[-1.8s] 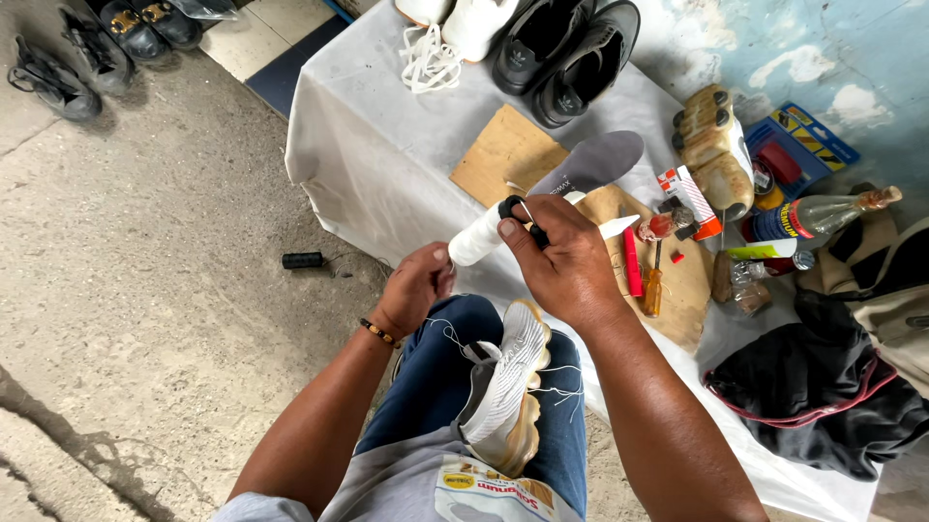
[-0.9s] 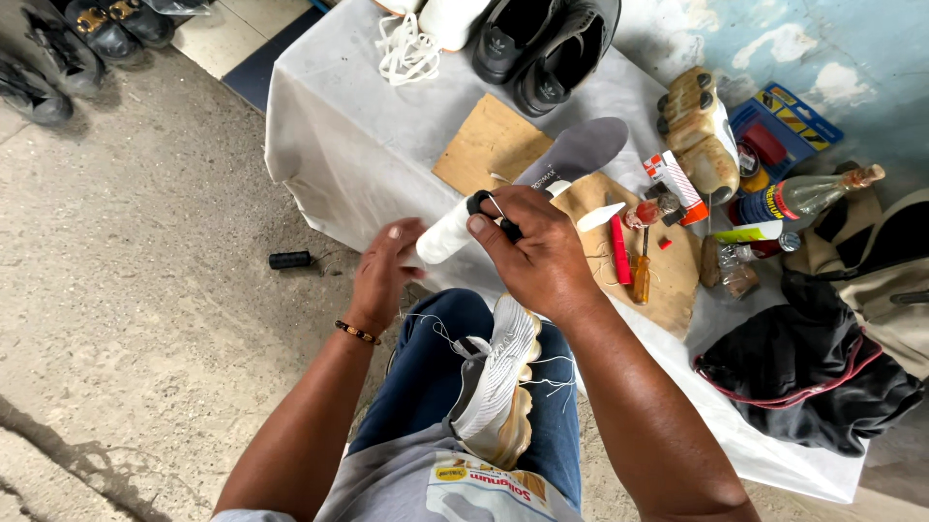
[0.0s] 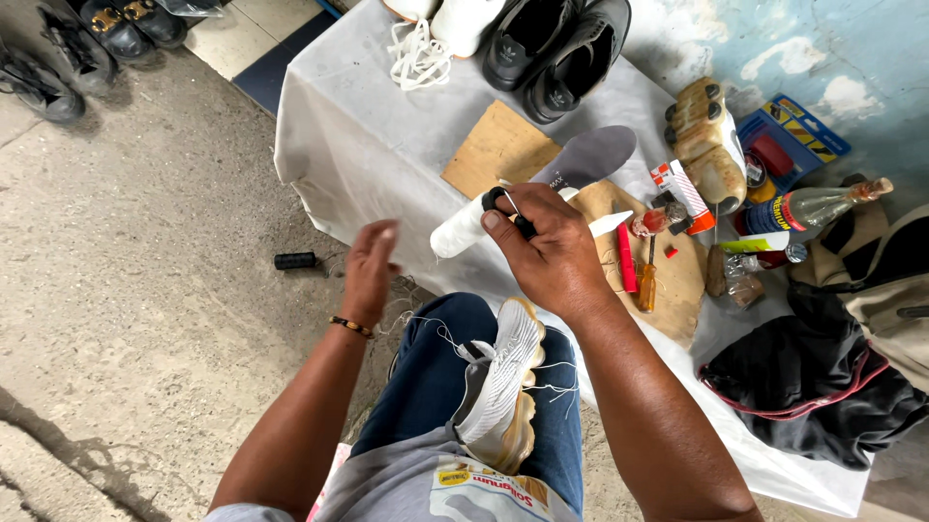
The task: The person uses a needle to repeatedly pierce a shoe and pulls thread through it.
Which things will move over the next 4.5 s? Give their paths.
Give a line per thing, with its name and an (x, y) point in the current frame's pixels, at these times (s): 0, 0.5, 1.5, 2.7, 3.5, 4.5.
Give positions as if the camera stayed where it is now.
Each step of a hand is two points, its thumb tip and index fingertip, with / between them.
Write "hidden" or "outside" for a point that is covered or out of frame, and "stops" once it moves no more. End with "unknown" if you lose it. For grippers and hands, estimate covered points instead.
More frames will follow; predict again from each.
white thread spool: (464, 226) (477, 223) (474, 220) (430, 110) hidden hidden
dark-handled stitching awl: (523, 225) (538, 218) (515, 234) (553, 365) (560, 402) (586, 404)
left hand: (392, 227)/(398, 220) (393, 253)/(395, 240) (482, 241)/(473, 198) (445, 136)/(417, 94) (512, 401)/(496, 382) (521, 426)/(510, 417)
right hand: (487, 211)/(493, 209) (503, 206)/(508, 204) (486, 225)/(493, 203) (531, 363)/(533, 346) (545, 403)/(546, 378) (567, 403)/(581, 374)

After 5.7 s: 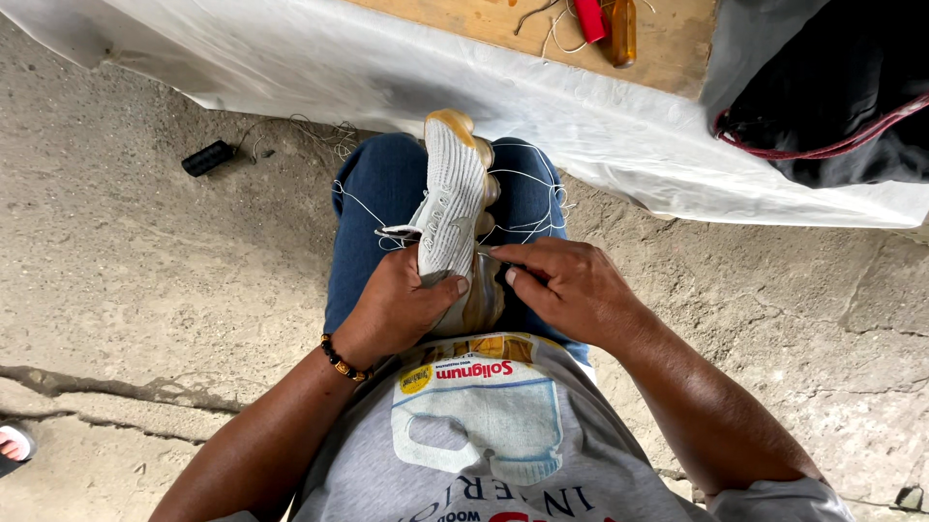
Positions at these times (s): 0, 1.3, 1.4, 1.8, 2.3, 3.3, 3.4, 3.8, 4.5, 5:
dark-handled stitching awl: (508, 258) (491, 259) (494, 256) (512, 258) (518, 257) (512, 254) (506, 249) (501, 251) (499, 252) (533, 230)
white stitching thread: (531, 225) (531, 225) (531, 225) (531, 225) (531, 225) (362, 215) (358, 223) (406, 295) (350, 245) (501, 235)
left hand: (462, 277)/(466, 266) (461, 270)/(462, 263) (460, 265)/(459, 262) (418, 267)/(452, 258) (466, 261)/(462, 260) (438, 273)/(443, 265) (410, 276)/(422, 264) (388, 275)/(405, 280) (429, 278)/(453, 258) (423, 270)/(442, 251)
right hand: (511, 271)/(493, 251) (497, 267)/(485, 265) (504, 265)/(489, 260) (508, 270)/(490, 265) (503, 264)/(489, 261) (491, 270)/(491, 258) (492, 269)/(490, 256) (498, 265)/(512, 253) (490, 268)/(509, 253) (485, 281)/(534, 233)

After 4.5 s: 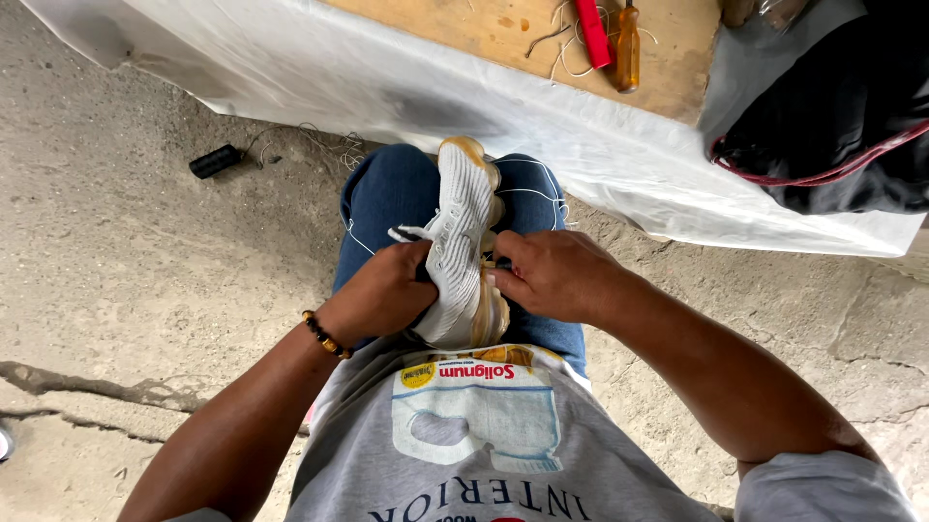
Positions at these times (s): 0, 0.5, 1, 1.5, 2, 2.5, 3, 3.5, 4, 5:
white sneaker with tan sole: (463, 244) (463, 243) (457, 245) (456, 246) (454, 246) (453, 247) (464, 337) stops
dark-handled stitching awl: (499, 262) (534, 243) (509, 263) (512, 260) (526, 268) (524, 269) (568, 299) (599, 296) (584, 237) (560, 249)
white stitching thread: (363, 244) (507, 242) (494, 258) (490, 261) (493, 266) (493, 266) (515, 260) (540, 243) (516, 228) (515, 185)
left hand: (430, 285)/(454, 267) (425, 277)/(444, 260) (389, 261)/(371, 273) (396, 264)/(383, 285) (405, 262)/(390, 286) (407, 263)/(392, 285) (389, 252)/(382, 241) (531, 236)/(527, 233) (495, 204)/(517, 184) (544, 243)/(573, 223)
right hand: (490, 278)/(509, 264) (485, 289)/(534, 246) (517, 270)/(501, 265) (508, 267)/(501, 249) (511, 275)/(504, 258) (509, 274)/(502, 260) (555, 276)/(525, 281) (563, 318)/(556, 302) (539, 238)/(535, 235) (520, 260)/(513, 272)

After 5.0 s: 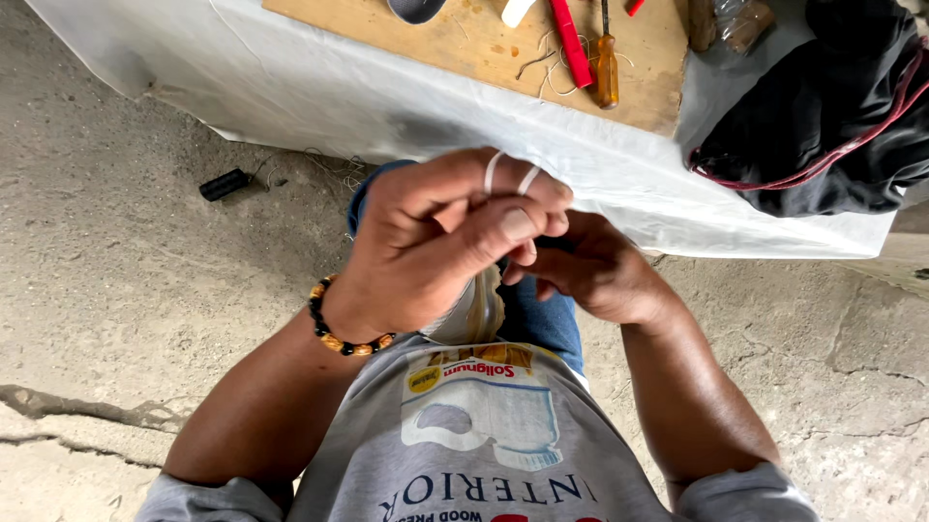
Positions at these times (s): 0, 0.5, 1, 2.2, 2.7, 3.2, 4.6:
white sneaker with tan sole: (472, 310) (472, 310) (472, 264) (468, 250) stops
dark-handled stitching awl: (552, 244) (633, 205) (541, 273) (522, 273) (525, 273) (525, 272) (530, 267)
white stitching thread: (508, 177) (495, 125) (511, 268) (495, 261) stops
left hand: (533, 216)/(558, 197) (513, 130)/(557, 103) (457, 209)/(464, 171) (462, 263)/(494, 246) (471, 272)/(474, 264) (479, 265)/(479, 261) (477, 275)/(490, 238)
right hand: (515, 254)/(510, 267) (600, 186)/(637, 115) (534, 274)/(521, 264) (504, 279)/(493, 264) (512, 278)/(502, 262) (510, 276)/(501, 259) (519, 262)/(512, 269)

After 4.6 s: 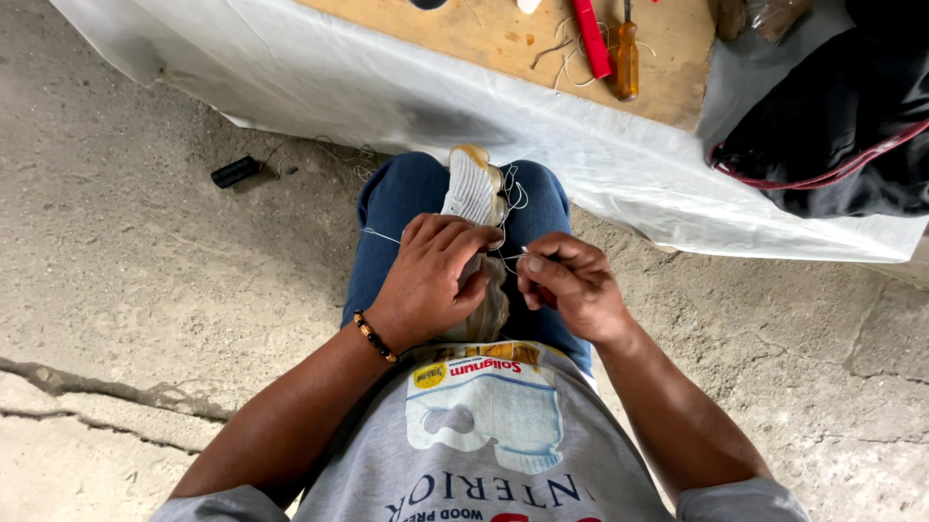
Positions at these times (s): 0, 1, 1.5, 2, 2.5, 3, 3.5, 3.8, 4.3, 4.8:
dark-handled stitching awl: (540, 265) (593, 268) (560, 281) (558, 286) (550, 288) (555, 280) (556, 286) (574, 288) (549, 230) (536, 241)
white stitching thread: (508, 258) (529, 260) (518, 264) (509, 263) (528, 267) (505, 248) (518, 270) (525, 197) (505, 213) (502, 219)
left hand: (485, 271)/(499, 234) (484, 261)/(493, 252) (488, 242)/(479, 245) (509, 210)/(495, 234) (650, 120)/(623, 169) (486, 219)/(492, 208) (512, 264)/(515, 260) (509, 241)/(520, 243) (465, 193)/(486, 176) (454, 200)/(471, 179)
right hand: (528, 260)/(522, 267) (566, 269)/(547, 256) (539, 287)/(545, 273) (535, 293)/(530, 286) (535, 304)/(535, 305) (541, 284)/(525, 264) (544, 298)/(538, 277) (555, 302)/(542, 302) (519, 229)/(527, 210) (514, 225)/(510, 224)

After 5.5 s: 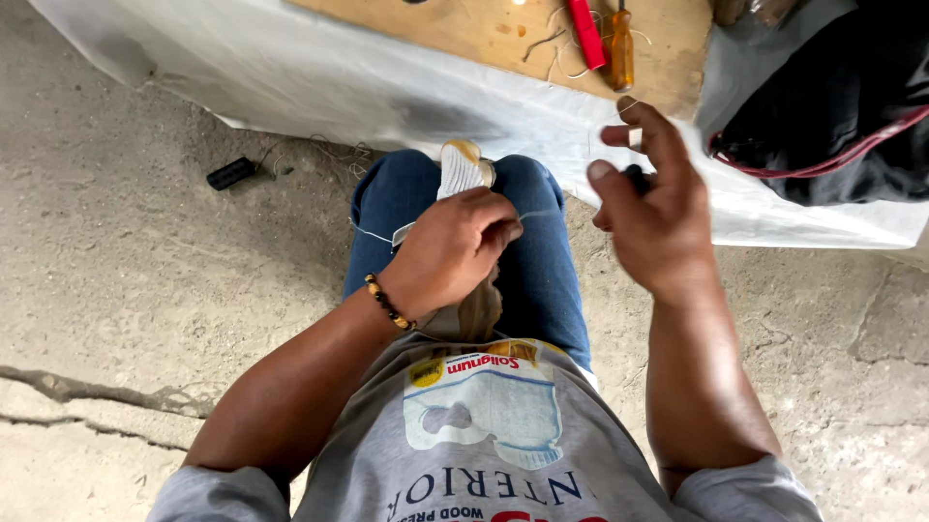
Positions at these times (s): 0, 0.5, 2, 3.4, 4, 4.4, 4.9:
dark-handled stitching awl: (634, 177) (591, 220) (543, 238) (506, 261) (559, 231) (524, 269) (521, 264)
white stitching thread: (544, 213) (519, 242) (500, 246) (493, 256) (510, 223) (514, 239) (514, 239)
left hand: (518, 229)/(509, 237) (447, 172)/(445, 161) (386, 249)/(386, 250) (414, 261)/(391, 293) (439, 272)/(434, 260) (474, 281)/(467, 271) (481, 272)/(474, 257)
right hand: (601, 166)/(621, 109) (566, 213)/(556, 230) (517, 234)/(501, 238) (465, 277)/(506, 270) (541, 234)/(552, 215) (498, 281)/(500, 256) (512, 266)/(499, 253)

